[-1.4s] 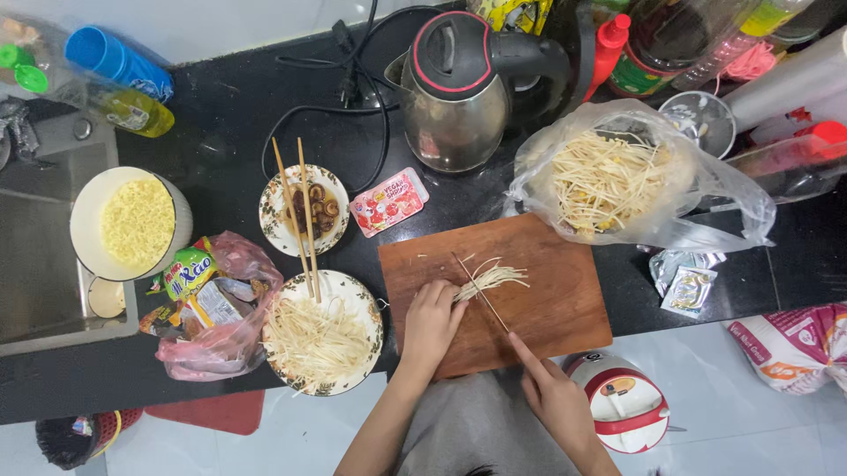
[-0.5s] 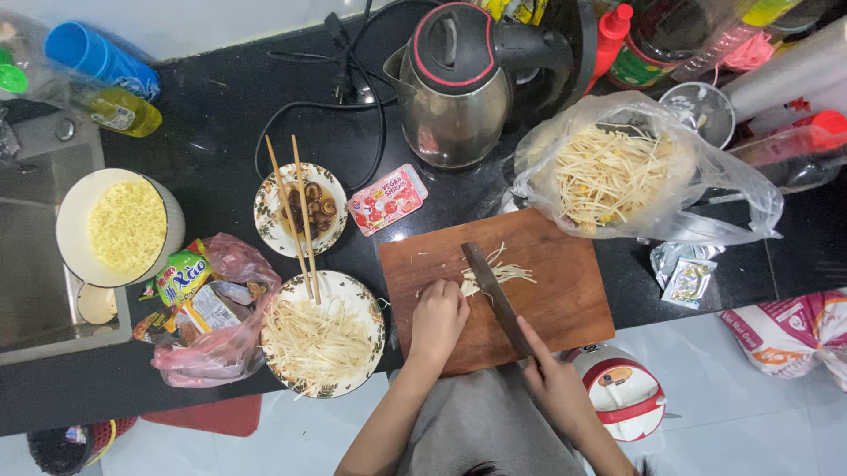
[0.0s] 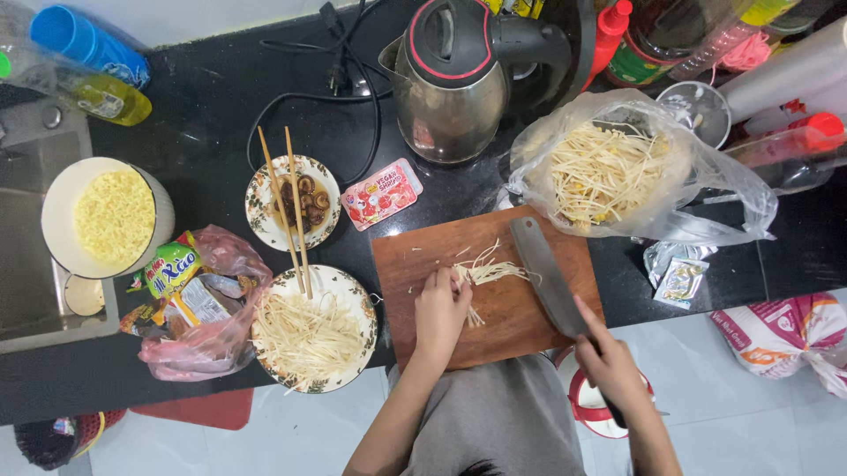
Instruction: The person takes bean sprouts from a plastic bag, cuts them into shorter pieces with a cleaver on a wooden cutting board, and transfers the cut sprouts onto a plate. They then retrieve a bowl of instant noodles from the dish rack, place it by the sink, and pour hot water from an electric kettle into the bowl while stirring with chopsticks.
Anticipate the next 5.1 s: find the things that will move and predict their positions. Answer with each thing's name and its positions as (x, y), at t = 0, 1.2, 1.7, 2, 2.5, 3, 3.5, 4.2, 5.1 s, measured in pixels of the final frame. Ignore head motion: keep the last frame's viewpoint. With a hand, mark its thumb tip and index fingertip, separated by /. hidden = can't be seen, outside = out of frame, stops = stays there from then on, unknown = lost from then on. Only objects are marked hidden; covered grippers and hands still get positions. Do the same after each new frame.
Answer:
cleaver with dark handle: (559, 299) (538, 286) (515, 296) (444, 303) (339, 317) (490, 271) (493, 273) (494, 286) (494, 286)
small bunch of bean sprouts: (482, 274) (489, 267) (470, 271) (400, 286) (308, 319) (300, 322) (300, 322) (300, 322) hidden
clear plastic bag of bean sprouts: (609, 171) (609, 171) (609, 171) (609, 171) (609, 171) (609, 171) (609, 171) (599, 171) (581, 164)
left hand: (467, 285)/(454, 283) (488, 279)/(473, 264) (473, 285)/(457, 268) (402, 301)/(386, 288) (299, 324)/(283, 332) (298, 318)/(284, 323) (337, 299)/(326, 296) (513, 202)/(493, 173) (676, 226)/(686, 167)
right hand: (579, 341)/(579, 298) (581, 314)/(555, 276) (555, 322)/(528, 284) (488, 323)/(456, 291) (400, 340)/(370, 314) (517, 308)/(525, 268) (520, 310)/(529, 267) (691, 249)/(726, 241) (673, 183)/(662, 174)

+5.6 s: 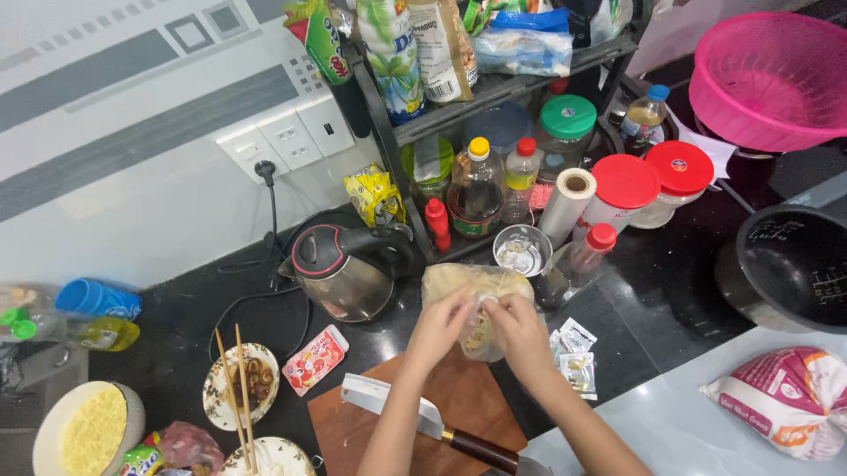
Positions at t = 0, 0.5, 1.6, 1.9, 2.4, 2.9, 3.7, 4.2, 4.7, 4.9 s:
clear plastic bag of bean sprouts: (476, 301) (474, 302) (454, 321) (664, 430) outside outside outside outside outside outside
left hand: (471, 310)/(472, 285) (415, 287)/(415, 278) (442, 338)/(457, 327) (659, 439)/(665, 432) outside outside outside outside outside outside
right hand: (491, 317)/(485, 301) (503, 330)/(501, 324) outside outside outside outside outside outside outside outside

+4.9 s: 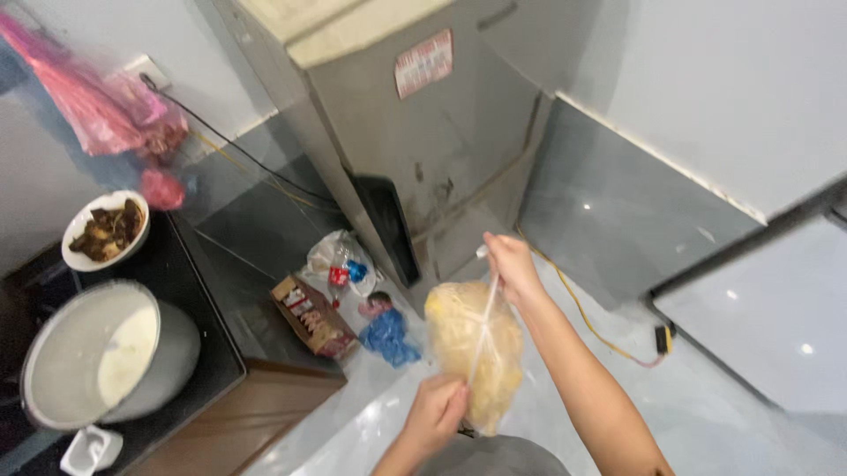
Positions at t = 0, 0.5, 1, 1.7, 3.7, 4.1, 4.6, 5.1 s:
clear plastic bag of bean sprouts: (474, 346) (416, 265) (388, 367) (442, 367) (416, 264) (403, 264) (376, 264) hidden
lower refrigerator door: (470, 231) (470, 231) (447, 217) (506, 222) (531, 206) (531, 206) (461, 229) hidden
left hand: (467, 388)/(456, 402) (413, 300)/(407, 292) (386, 341)/(384, 320) (462, 370)/(425, 334) (436, 235)/(429, 227) (496, 274)/(492, 260) (455, 321)/(442, 307) outside
right hand: (484, 234)/(491, 255) (404, 272)/(415, 283) (397, 266)/(396, 261) (484, 334)/(489, 323) unknown

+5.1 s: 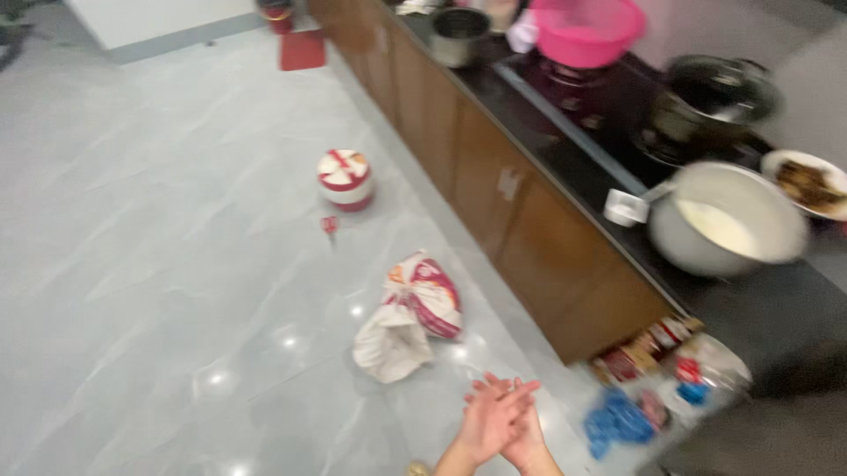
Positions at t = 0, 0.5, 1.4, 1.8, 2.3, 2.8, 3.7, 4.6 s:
cleaver with dark handle: hidden outside outside outside outside outside (404, 5) (404, 5)
left hand: (503, 381)/(534, 384) (338, 273)/(372, 262) (256, 123)/(263, 122) (270, 84)/(271, 84) (293, 23)/(298, 20) outside outside outside
right hand: (517, 364)/(472, 358) (364, 250)/(359, 275) (259, 115)/(264, 129) (275, 56)/(274, 66) (315, 3)/(308, 10) (388, 13)/(396, 13) outside outside

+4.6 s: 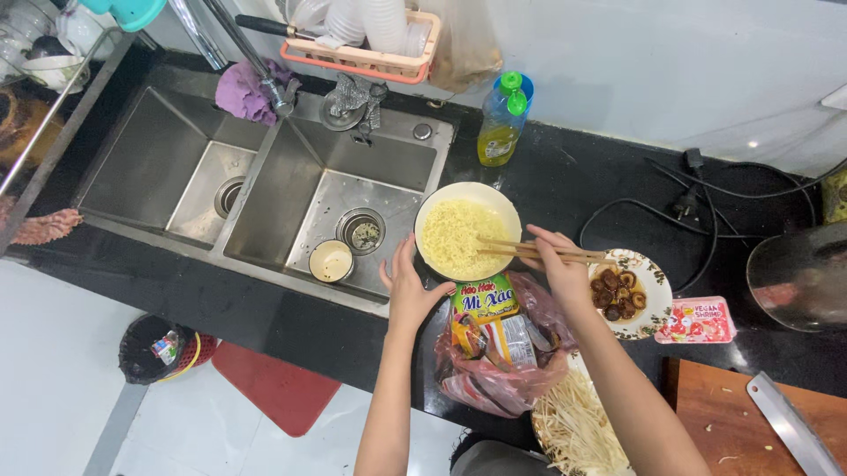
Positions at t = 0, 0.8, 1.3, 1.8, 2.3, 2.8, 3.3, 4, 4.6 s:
pair of wooden chopsticks: (545, 251) (576, 237) (542, 260) (547, 251) (541, 252) (545, 259) (574, 237) (527, 276) (555, 321)
left hand: (456, 289)/(410, 238) (437, 294)/(375, 251) (446, 286)/(395, 241) (440, 284)/(390, 244) (445, 289)/(420, 256) (445, 291)/(421, 257) (440, 297)/(423, 273) (467, 336)/(458, 315) (467, 308)/(451, 292)
right hand: (539, 239)/(527, 227) (576, 228)/(568, 224) (536, 245)/(527, 231) (564, 237)/(562, 220) (536, 240)/(521, 239) (560, 237)/(557, 219) (587, 218)/(583, 200) (495, 260)/(486, 248) (525, 308)/(515, 296)

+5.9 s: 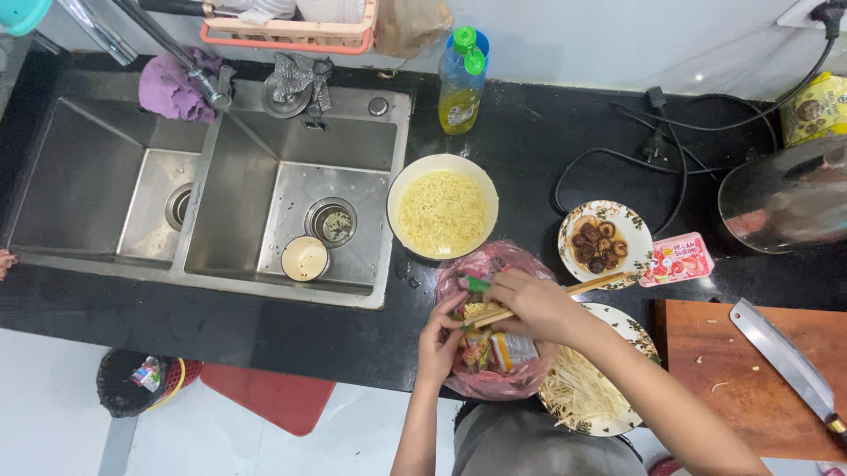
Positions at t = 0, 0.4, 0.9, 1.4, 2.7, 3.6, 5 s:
pair of wooden chopsticks: (549, 297) (556, 291) (562, 258) (526, 203) (845, 387) (589, 327) (399, 259)
green instant noodle packet: (476, 294) (481, 295) (473, 311) (488, 292) (475, 299) stops
dry instant noodle block: (479, 312) (486, 309) (484, 273) (443, 211) stops
steel electric kettle: (790, 197) (790, 197) (790, 197) (790, 197) (790, 197) (788, 191) (571, 203)
pink plastic bag of wrappers: (498, 331) (496, 332) (502, 334) (501, 327) (492, 309) stops
left hand: (464, 328)/(456, 328) (479, 329)/(454, 291) (462, 321)/(454, 286) (468, 327)/(465, 288) (647, 376)/(656, 375) (593, 367)/(619, 358) (397, 266)/(404, 235)
right hand: (495, 329)/(490, 302) (513, 322)/(494, 293) (516, 275)/(510, 246) (466, 198)/(470, 170) (819, 452)/(808, 415) outside/(845, 236) (689, 148)/(673, 187)

